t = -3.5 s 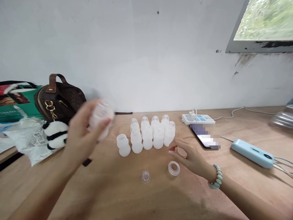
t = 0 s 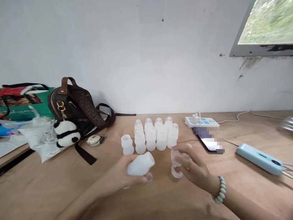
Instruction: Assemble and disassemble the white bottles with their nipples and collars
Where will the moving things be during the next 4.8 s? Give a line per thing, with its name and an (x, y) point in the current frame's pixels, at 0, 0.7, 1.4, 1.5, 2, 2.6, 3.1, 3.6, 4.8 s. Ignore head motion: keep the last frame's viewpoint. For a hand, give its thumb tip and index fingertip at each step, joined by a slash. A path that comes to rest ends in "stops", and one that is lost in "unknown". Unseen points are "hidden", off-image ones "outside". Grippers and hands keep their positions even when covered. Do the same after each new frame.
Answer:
white bottle: (140, 165) (126, 153) (127, 145) stops
translucent collar ring: (175, 158) (174, 151) (174, 151) (174, 151) (171, 154) (172, 153) (172, 156) (180, 148) (168, 175)
clear silicone nipple: (181, 158) hidden hidden hidden (177, 154) (177, 153) (177, 156) (144, 159) (139, 176)
left hand: (139, 170)/(140, 157) (131, 156)/(118, 150) (133, 150)/(121, 143) (132, 151)/(119, 145) (157, 153)/(160, 157) (177, 152)/(177, 156) (177, 151)/(178, 159) (144, 158)/(140, 163) (149, 182)/(151, 175)
right hand: (181, 161)/(171, 160) (179, 154)/(171, 149) (178, 154)/(170, 148) (177, 154)/(170, 148) (171, 159)/(172, 148) (176, 159)/(172, 154) (172, 163)/(170, 149) (179, 152)/(178, 143) (177, 175)/(162, 170)

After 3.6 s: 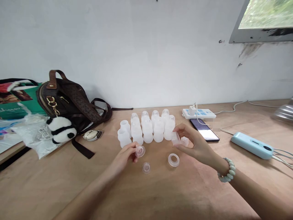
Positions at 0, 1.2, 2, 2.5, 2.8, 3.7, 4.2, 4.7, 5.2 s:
white bottle: (137, 135) (137, 135) (137, 135) (137, 136) (143, 137) (147, 165) (116, 146) (136, 139) (158, 146)
clear dome cap: (136, 124) (136, 124) (136, 124) (136, 124) (148, 124) (175, 150) (187, 132) (185, 138) (185, 138)
translucent collar ring: (175, 139) (165, 165) (165, 162) stops
translucent collar ring: (136, 129) (136, 129) (136, 129) (136, 129) (146, 130) (157, 160) (112, 133) (141, 132) (170, 145)
clear silicone nipple: (140, 151) (137, 167) (134, 169) stops
clear silicone nipple: hidden hidden hidden hidden hidden (163, 159) (109, 124) (144, 127) (152, 134)
left hand: (140, 150)/(137, 155) (146, 172)/(148, 166) (147, 171)/(145, 155) (139, 129)/(135, 122) (148, 141)/(147, 120) (147, 173)/(142, 162) (122, 145)/(122, 132) (145, 143)/(143, 131) (157, 144)/(163, 140)
right hand: (174, 143)/(173, 135) (173, 165)/(159, 161) (175, 158)/(159, 159) (172, 152)/(162, 156) (172, 151)/(163, 151) (180, 143)/(182, 144) (183, 129)/(187, 130) (180, 129)/(185, 131) (170, 141)/(167, 142)

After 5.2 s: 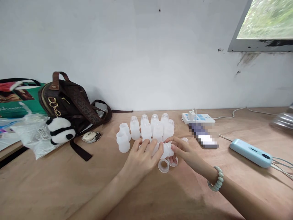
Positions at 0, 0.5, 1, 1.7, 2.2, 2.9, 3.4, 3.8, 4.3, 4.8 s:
white bottle: (157, 151) (156, 157) (150, 157) (142, 148) (137, 147) (135, 139) stops
translucent collar ring: (168, 150) (168, 154) (161, 155) (171, 151) (169, 151) (168, 151) (165, 155) (165, 160) (180, 139) (165, 148)
clear silicone nipple: (150, 138) (158, 146) (167, 154) hidden hidden (174, 151) (171, 156) (173, 161) (140, 152) (133, 161)
left hand: (155, 149)/(161, 145) (157, 160)/(160, 148) (149, 159)/(151, 150) (144, 151)/(144, 140) (138, 148)/(136, 140) (142, 142)/(139, 132) (168, 153)/(169, 161) (170, 158)/(171, 161) (140, 152)/(136, 157) (131, 156)/(130, 163)
right hand: (168, 145)/(165, 147) (167, 153)/(164, 153) (165, 161)/(164, 138) (172, 153)/(166, 151) (168, 155)/(165, 149) (166, 158)/(169, 150) (167, 163)/(165, 156) (165, 169)/(164, 150) (175, 145)/(178, 133) (169, 155)/(158, 147)

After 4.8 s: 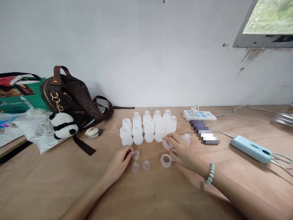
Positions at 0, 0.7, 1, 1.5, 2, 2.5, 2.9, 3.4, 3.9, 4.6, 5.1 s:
translucent collar ring: (174, 155) (174, 155) (174, 155) (174, 155) hidden hidden hidden (176, 161) (177, 160) (180, 159) (180, 159)
translucent collar ring: (166, 160) (165, 160) (165, 160) (167, 166) (169, 166) (170, 168) (171, 169) (170, 169) (170, 169) hidden hidden
translucent collar ring: (168, 144) (159, 150) (160, 151) (162, 154) (163, 155) (163, 158) stops
clear silicone nipple: (146, 164) (146, 164) (146, 164) (146, 164) (146, 164) (146, 164) (146, 164) (146, 164) (146, 164) (147, 170) (147, 170)
clear silicone nipple: (136, 155) (136, 155) (136, 156) (136, 157) (136, 157) (137, 157) (137, 158) (138, 158) (145, 159) (147, 159) (148, 161)
left hand: (134, 150)/(133, 157) (132, 151)/(135, 155) (132, 152)/(135, 156) (132, 153)/(136, 157) (132, 154)/(135, 157) (132, 154)/(136, 157) (132, 154)/(136, 158) (134, 158)/(141, 157) (141, 157)/(148, 156) (145, 179)/(148, 157) (146, 181)/(150, 159)
right hand: (171, 150)/(161, 142) (165, 156)/(157, 151) (168, 157)/(162, 157) (172, 161)/(166, 160) (174, 161)/(166, 160) (174, 165)/(167, 163) (174, 164)/(167, 164) (170, 162)/(166, 163) (166, 164)/(161, 166) (160, 186)/(144, 175) (161, 183)/(144, 173)

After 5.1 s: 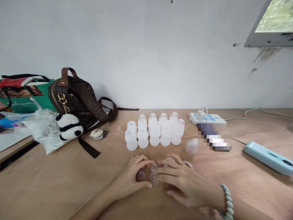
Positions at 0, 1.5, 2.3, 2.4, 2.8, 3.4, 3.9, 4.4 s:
white bottle: (142, 123) (142, 123) (149, 156) (161, 165) (159, 178) (158, 186) (149, 156) (164, 161)
clear dome cap: (142, 117) (142, 117) (176, 158) (184, 167) (185, 175) (203, 153) (204, 145) (204, 145)
translucent collar ring: (142, 121) (142, 121) (169, 158) (174, 166) (173, 173) (176, 173) (159, 148) (179, 160)
clear silicone nipple: hidden hidden hidden hidden (182, 174) (185, 168) (165, 143) hidden
left hand: (152, 189)/(156, 165) (138, 127)/(138, 121) (183, 167)/(185, 151) (176, 170)/(175, 152) (156, 190)/(156, 184) (170, 203)/(163, 187) (157, 163)/(152, 158) (158, 160)/(164, 153)
right hand: (169, 192)/(151, 181) (174, 166)/(168, 171) (180, 160)/(179, 153) (180, 160)/(180, 162) (182, 162)/(182, 170) (188, 156)/(191, 149) (194, 136)/(199, 131) (176, 156)/(179, 160)

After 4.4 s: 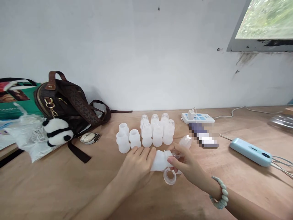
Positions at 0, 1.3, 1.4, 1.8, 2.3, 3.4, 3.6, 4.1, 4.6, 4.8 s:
white bottle: (154, 161) (135, 162) (128, 150) (132, 155) (132, 155) (134, 128) stops
translucent collar ring: (168, 159) (176, 161) (176, 156) (169, 156) (167, 157) (163, 158) (164, 157) (164, 161) (167, 150) (169, 157)
clear silicone nipple: hidden (184, 163) (184, 159) (176, 158) hidden (168, 159) (170, 158) (170, 159) (136, 156) (130, 160)
left hand: (148, 161)/(154, 153) (143, 168)/(145, 157) (135, 159)/(139, 146) (136, 163)/(135, 157) (119, 171)/(130, 167) (164, 154)/(166, 160) (170, 157)/(171, 161) (169, 163)/(170, 163) (138, 152)/(132, 159) (132, 155)/(128, 164)
right hand: (164, 156)/(168, 159) (178, 162)/(171, 158) (179, 157)/(170, 160) (175, 157)/(167, 159) (173, 157)/(165, 158) (168, 162)/(163, 157) (171, 161)/(165, 158) (164, 169)/(163, 156) (177, 153)/(165, 152) (177, 156)/(168, 161)

